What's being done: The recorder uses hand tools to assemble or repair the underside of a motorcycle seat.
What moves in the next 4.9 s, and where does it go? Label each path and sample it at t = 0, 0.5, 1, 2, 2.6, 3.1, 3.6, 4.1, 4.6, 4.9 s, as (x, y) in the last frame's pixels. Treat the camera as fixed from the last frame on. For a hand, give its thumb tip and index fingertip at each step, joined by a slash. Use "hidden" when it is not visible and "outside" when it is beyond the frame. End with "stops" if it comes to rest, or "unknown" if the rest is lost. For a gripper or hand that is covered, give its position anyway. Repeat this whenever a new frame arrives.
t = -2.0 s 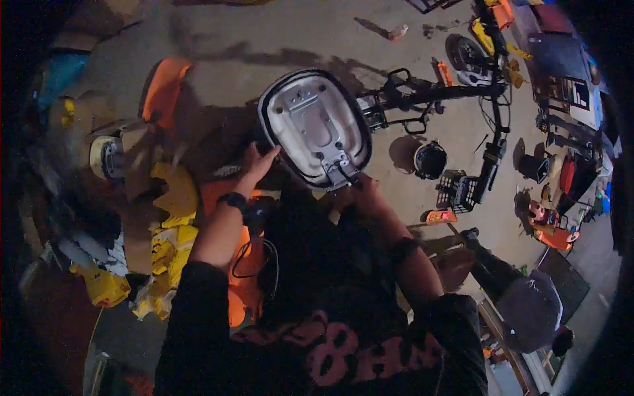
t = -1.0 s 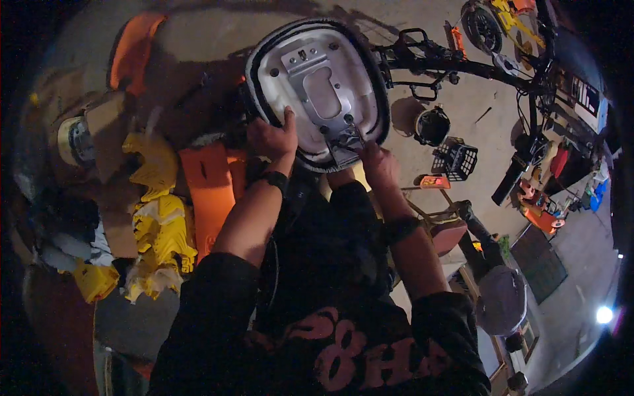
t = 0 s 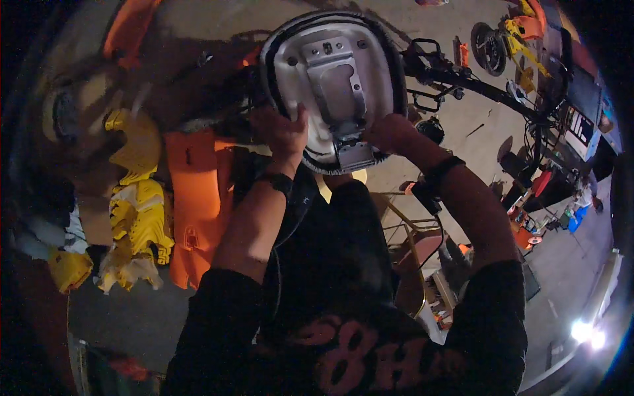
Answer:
motorcycle seat with white base and metal bracket: (333, 92) (347, 92) (346, 92) (326, 95) (328, 92) (330, 89) (316, 89) (329, 90) (344, 89) (349, 90)
dark metal wrench: (354, 137) (349, 125) (343, 127) (366, 163) (367, 153) (379, 136) (361, 133) (359, 144) (402, 143) (402, 137)
left hand: (301, 106)/(267, 105) (319, 109)/(283, 100) (314, 109)/(276, 100) (291, 114)/(261, 107) (299, 113)/(266, 108) (308, 111)/(272, 103) (286, 129)/(244, 118) (300, 118)/(256, 109) (307, 108)/(288, 87) (348, 90)/(356, 80)
right hand: (374, 138)/(368, 131) (354, 122)/(355, 115) (352, 127)/(354, 115) (379, 177)/(380, 181) (382, 165)/(387, 172) (397, 136)/(405, 136) (317, 128)/(309, 114) (345, 180)/(339, 164) (430, 124)/(418, 126) (418, 122)/(409, 125)

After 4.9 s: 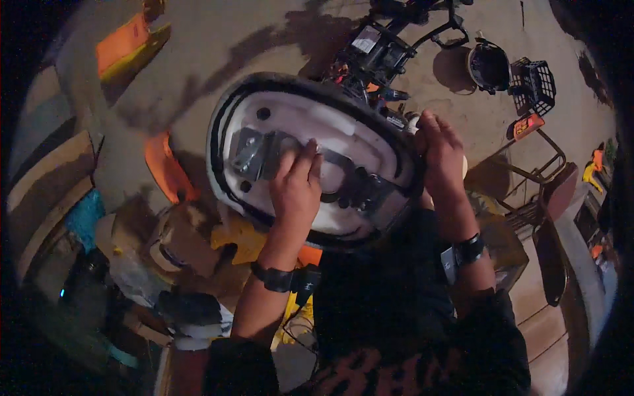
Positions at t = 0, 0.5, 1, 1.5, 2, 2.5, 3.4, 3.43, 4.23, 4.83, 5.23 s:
motorcycle seat with white base and metal bracket: (313, 160) (316, 163) (314, 162) (315, 161) (313, 160) (316, 159) (303, 155) (299, 156) (307, 161) stops
dark metal wrench: (412, 166) (397, 159) (381, 152) (333, 157) (349, 158) (357, 156) hidden hidden (359, 140) (387, 114) (377, 130)
left hand: (313, 160)/(309, 142) (311, 155)/(310, 147) (311, 155)/(309, 147) (308, 156)/(302, 144) (313, 157)/(309, 147) (320, 156)/(314, 148) (318, 162)/(310, 139) (317, 163)/(310, 140) (313, 180)/(304, 162) (320, 159)/(325, 149) (323, 156)/(317, 153)
right hand: (429, 112)/(420, 127) (424, 116)/(414, 127) (435, 148)/(414, 147) (378, 151)/(361, 166) (371, 179)/(381, 161) (388, 165)/(400, 152) (262, 152)/(245, 131) (260, 159)/(244, 139) (392, 156)/(401, 136) (432, 108)/(433, 95) (421, 134)/(425, 122)

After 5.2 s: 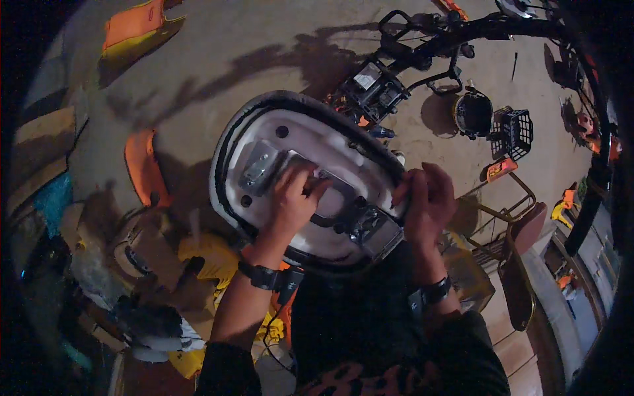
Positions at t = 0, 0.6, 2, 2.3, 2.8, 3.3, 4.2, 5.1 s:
dark metal wrench: (379, 163) (389, 153) hidden hidden hidden hidden hidden hidden
left hand: (322, 181)/(317, 178) (328, 177)/(322, 174) (338, 177)/(333, 158) (340, 179)/(333, 157) (337, 175)/(331, 152) (338, 180)/(331, 149) (337, 175)/(334, 154) (328, 174)/(324, 148)
right hand: (419, 171)/(423, 161) (428, 159)/(432, 151) (283, 152)/(285, 148) (278, 152)/(284, 145) (273, 156)/(278, 151) (284, 153)/(281, 149) (280, 150)/(280, 144) (291, 154)/(281, 144)

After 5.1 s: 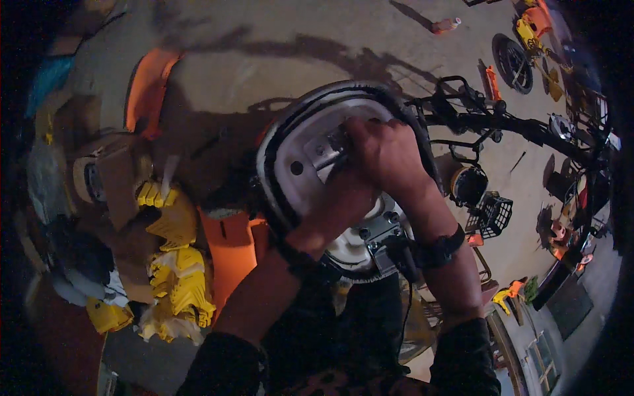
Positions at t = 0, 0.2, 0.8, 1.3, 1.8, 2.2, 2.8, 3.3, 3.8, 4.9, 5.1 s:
motorcycle seat with white base and metal bracket: (348, 181) (349, 180) (347, 181) (354, 178) (372, 177) (370, 178) (369, 179) (368, 176) (367, 175) (377, 179) (380, 182)
dark metal wrench: hidden hidden hidden hidden (404, 218) (371, 177) (373, 172) (369, 172) (372, 172) (396, 197) (396, 197)
left hand: (378, 180)/(387, 157) (377, 186)/(387, 165) (378, 187)/(385, 163) (387, 192)/(378, 173) (330, 182)/(331, 168) (314, 152)/(305, 147) (319, 161)/(308, 142) (317, 162)/(309, 144) (316, 159)/(306, 149) (342, 136)/(324, 127) (343, 133)/(323, 125)
right hand: (358, 146)/(355, 132) (360, 147)/(357, 136) (353, 144)/(357, 134) (451, 207)/(456, 208) (399, 217)/(407, 220) (369, 187)/(378, 191) (379, 184)/(380, 177) (375, 192)/(378, 182) (379, 192)/(385, 177) (353, 175)/(360, 160) (354, 174)/(359, 156)

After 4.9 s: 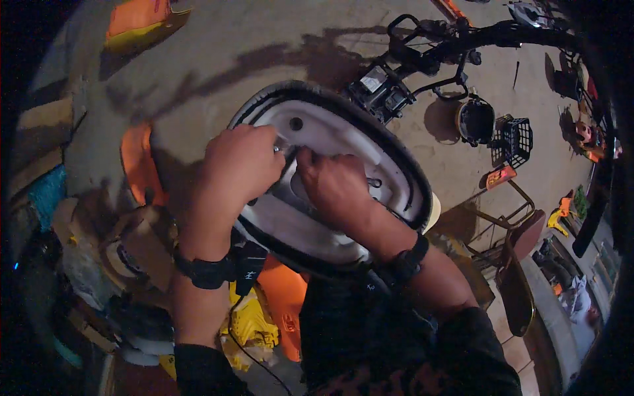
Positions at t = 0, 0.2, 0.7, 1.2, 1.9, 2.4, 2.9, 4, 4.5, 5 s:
motorcycle seat with white base and metal bracket: (325, 180) (330, 181) (327, 180) (322, 177) (322, 178) (322, 180) (322, 182) (289, 178) (282, 163) (302, 163)
dark metal wrench: (369, 181) (369, 182) (369, 182) (354, 200) (335, 222) (334, 221) (381, 212) (366, 209) (363, 194) (396, 231)
left hand: (279, 151)/(261, 150) (278, 147)/(261, 148) (281, 149)/(261, 147) (220, 212)/(252, 216) (316, 216)/(302, 207) (310, 216)/(299, 213) (301, 215)/(293, 214) (259, 197)/(253, 180) (250, 177)/(246, 166) (285, 194)/(278, 192)
right hand: (315, 179)/(314, 162) (314, 177)/(310, 159) (309, 170)/(309, 158) (319, 224)/(320, 214) (355, 239)/(362, 235) (350, 239)/(355, 237) (378, 240)/(396, 236) (374, 233)/(376, 229) (368, 223)/(370, 218) (384, 226)/(388, 225)

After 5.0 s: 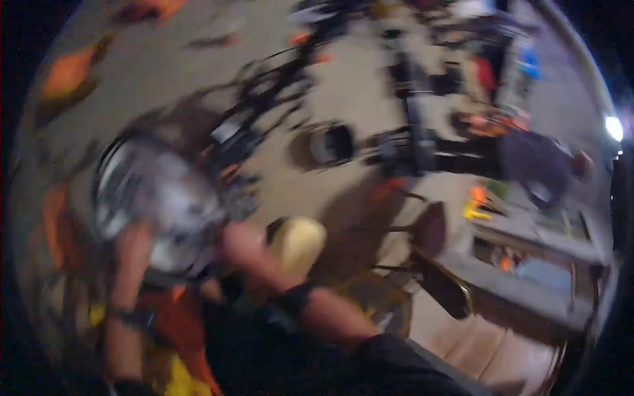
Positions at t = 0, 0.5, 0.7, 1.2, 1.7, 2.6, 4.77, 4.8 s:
motorcycle seat with white base and metal bracket: (160, 204) (171, 214) stops
dark metal wrench: (225, 240) (256, 265) (243, 247) (228, 233) (234, 233) (222, 250) (180, 251) (184, 256)
right hand: (228, 245)/(234, 246) (294, 238)/(284, 247) (286, 232)/(275, 240) (251, 242)/(253, 236) (255, 257)/(251, 242) (229, 280)/(228, 257) (148, 266)/(142, 247) (155, 279)/(147, 261)

